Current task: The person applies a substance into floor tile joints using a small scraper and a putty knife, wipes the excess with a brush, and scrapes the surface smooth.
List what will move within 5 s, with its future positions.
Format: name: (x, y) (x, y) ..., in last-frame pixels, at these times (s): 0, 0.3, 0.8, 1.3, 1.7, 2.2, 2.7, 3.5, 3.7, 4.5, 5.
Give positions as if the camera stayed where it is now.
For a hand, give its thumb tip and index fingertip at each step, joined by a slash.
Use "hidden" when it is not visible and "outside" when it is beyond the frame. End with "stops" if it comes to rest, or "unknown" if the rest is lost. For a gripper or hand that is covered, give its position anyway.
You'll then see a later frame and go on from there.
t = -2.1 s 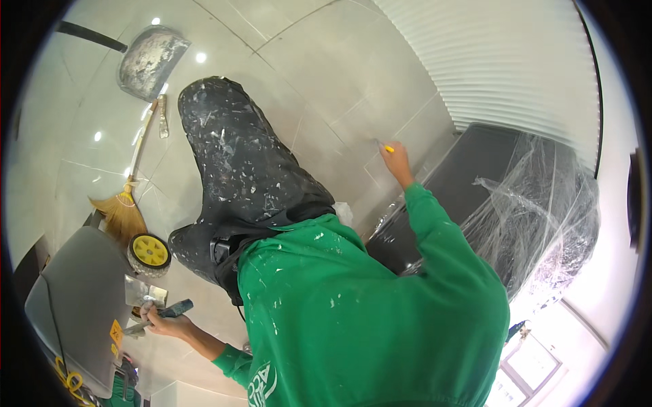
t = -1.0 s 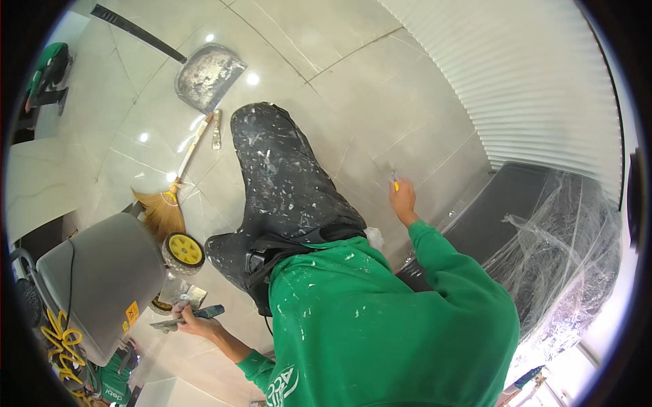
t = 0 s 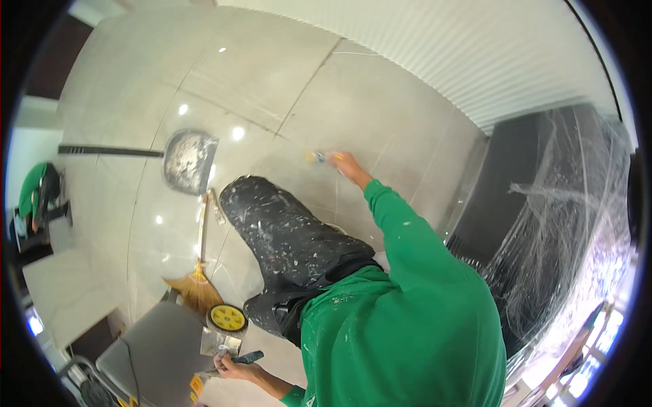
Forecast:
small paintbrush with yellow handle: (321, 157) (418, 206) (319, 175) (417, 173) (307, 142) (407, 102) (374, 82) (436, 113) (333, 81) (361, 70) (414, 115)
wide flat metal scraper: (221, 344) (211, 341) (205, 327) (187, 311) (182, 302) (170, 289) (160, 288) (166, 263) (159, 264) (165, 273) (166, 260)
putty knife with blue-grey handle: (231, 364) (221, 362) (211, 350) (190, 329) (175, 327) hidden hidden hidden hidden hidden hidden
left hand: (223, 355)/(224, 353) (213, 351)/(217, 349) (206, 340)/(209, 339) (188, 321)/(191, 320) (182, 312)/(178, 310) (174, 301)/(166, 299) (159, 294)/(161, 293) (168, 271)/(169, 273) (155, 275)/(159, 275) (162, 284)/(163, 285) (165, 274)/(168, 278)
right hand: (332, 160)/(328, 162) (418, 202)/(419, 202) (329, 177)/(326, 174) (407, 172)/(411, 167) (317, 141)/(316, 143) (402, 113)/(398, 117) (370, 83)/(370, 87) (434, 121)/(434, 124) (341, 87)/(339, 89) (356, 78)/(354, 84) (405, 125)/(403, 129)

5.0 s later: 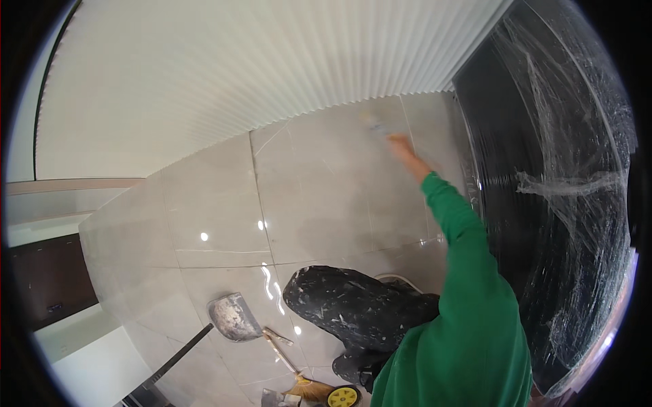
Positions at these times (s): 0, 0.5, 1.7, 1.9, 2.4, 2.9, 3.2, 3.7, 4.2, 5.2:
small paintbrush with yellow handle: (379, 127) (455, 156) (423, 268) (468, 244) hidden hidden hidden hidden hidden hidden
wide flat metal scraper: (280, 399) (286, 403) outside outside (347, 397) (339, 396) (338, 378) outside outside outside
left hand: outside outside outside outside outside/(357, 406) (364, 404)/(360, 402) outside outside outside/(370, 399) outside
right hand: (380, 142)/(381, 146) (440, 164)/(437, 168) (429, 271)/(429, 271) (447, 248)/(448, 248) (412, 232)/(410, 229) (349, 381)/(343, 383) (336, 378)/(325, 374) outside outside outside

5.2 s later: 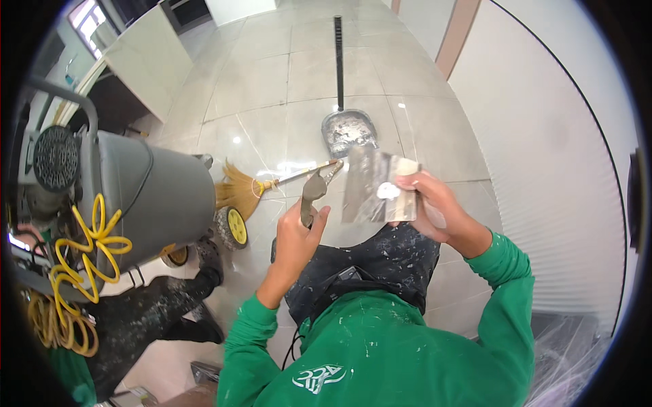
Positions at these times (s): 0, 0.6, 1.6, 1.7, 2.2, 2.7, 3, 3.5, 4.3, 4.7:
wide flat metal scraper: (380, 187) (397, 194) (421, 195) (419, 195) (414, 209) (431, 220) (428, 228) (437, 212) (363, 263) (438, 218)
putty knife with blue-grey handle: (309, 208) (313, 232) (286, 303) (286, 302) (292, 298) (295, 298) (294, 300) (302, 283) (308, 263) (299, 278)
left hand: (327, 215)/(317, 209) (328, 231)/(318, 209) (277, 280)/(284, 269) (277, 278)/(284, 268) (283, 272)/(291, 261) (286, 276)/(296, 261) (286, 278)/(293, 264) (311, 271)/(309, 252) (299, 262)/(299, 234) (304, 267)/(303, 256)
right hand: (404, 180)/(391, 174) (416, 187)/(400, 182) (417, 198)/(423, 192) (415, 199)/(421, 193) (414, 212)/(420, 206) (425, 225)/(433, 219) (423, 235)/(429, 227) (445, 216)/(440, 214) (376, 251)/(361, 250) (442, 228)/(439, 219)

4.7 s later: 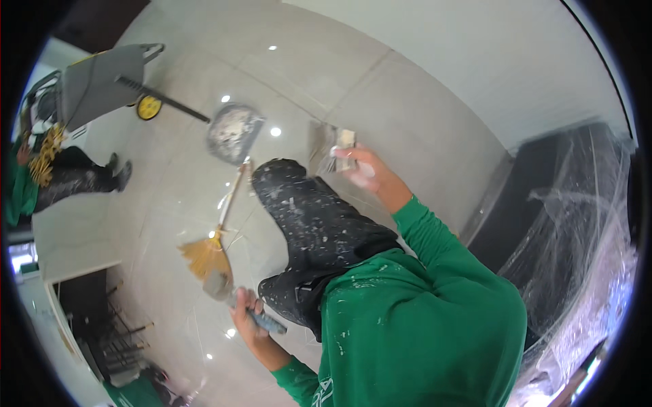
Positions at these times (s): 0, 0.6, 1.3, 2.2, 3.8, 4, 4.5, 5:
wide flat metal scraper: (332, 149) (376, 171) (395, 187) (367, 159) (359, 146) (394, 176) (413, 189) (280, 249)
putty knife with blue-grey handle: (242, 304) (239, 325) (240, 322) (273, 293) (251, 330) (250, 317) (261, 305) (261, 309)
left hand: (237, 294)/(235, 284) (221, 313)/(222, 295) (223, 309)/(224, 289) (273, 294)/(292, 273) (245, 339)/(254, 316) (243, 324)/(254, 302) (264, 317)/(279, 290) (274, 332)/(279, 297)
right hand: (343, 155)/(336, 149) (375, 180)/(377, 168) (393, 194)/(396, 182) (376, 172)/(366, 160) (366, 146)/(355, 145) (403, 179)/(392, 177) (420, 193)/(409, 187) (303, 258)/(274, 274)

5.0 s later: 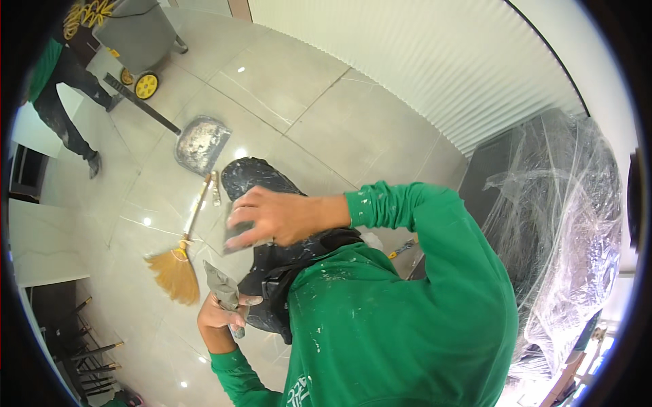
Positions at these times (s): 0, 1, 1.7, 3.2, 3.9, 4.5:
wide flat metal scraper: (242, 228) (204, 226) (206, 205) (368, 207) (376, 214) (368, 217)
putty knife with blue-grey handle: (226, 297) (208, 270) (206, 300) (190, 303) (191, 308) (220, 289)
left hand: (240, 321)/(243, 285) (220, 278)/(197, 253) (230, 298)/(224, 283) (173, 286)/(179, 270) (174, 290)/(180, 275) (202, 270)/(215, 253)
right hand: (264, 239)/(237, 251) (208, 210)/(194, 206) (223, 207)/(193, 208) (368, 213)/(368, 204) (375, 221)/(376, 211) (368, 225)/(367, 215)

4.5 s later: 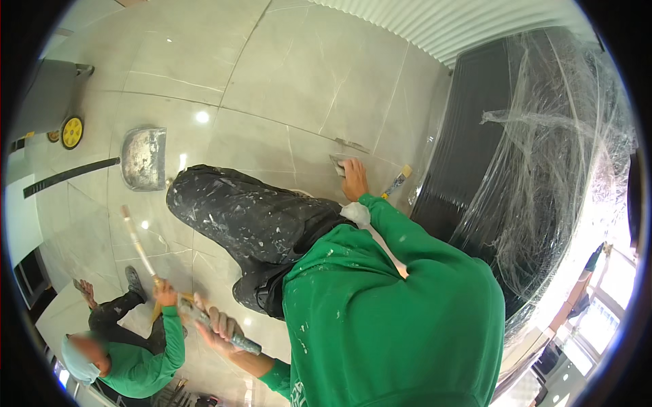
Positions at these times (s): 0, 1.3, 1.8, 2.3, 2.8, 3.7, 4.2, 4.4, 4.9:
wide flat metal scraper: (342, 165) (180, 294) (302, 138) (370, 164) (370, 153) (372, 157) (366, 161) (367, 159) (375, 156)
putty knife with blue-grey handle: (217, 328) (166, 287) (197, 311) (196, 326) (199, 330) stops
left hand: (193, 321)/(196, 294) (184, 292)/(143, 290) (188, 297)/(194, 305) (177, 312)/(182, 312) (183, 318)/(178, 307) stops
right hand: (345, 174)/(341, 163) (167, 284)/(164, 274) (310, 136)/(305, 136) (369, 160)/(372, 163) (356, 159)/(360, 159) (367, 157)/(368, 158) (353, 166)/(355, 168) (361, 161)/(363, 163) (357, 159)/(361, 160)

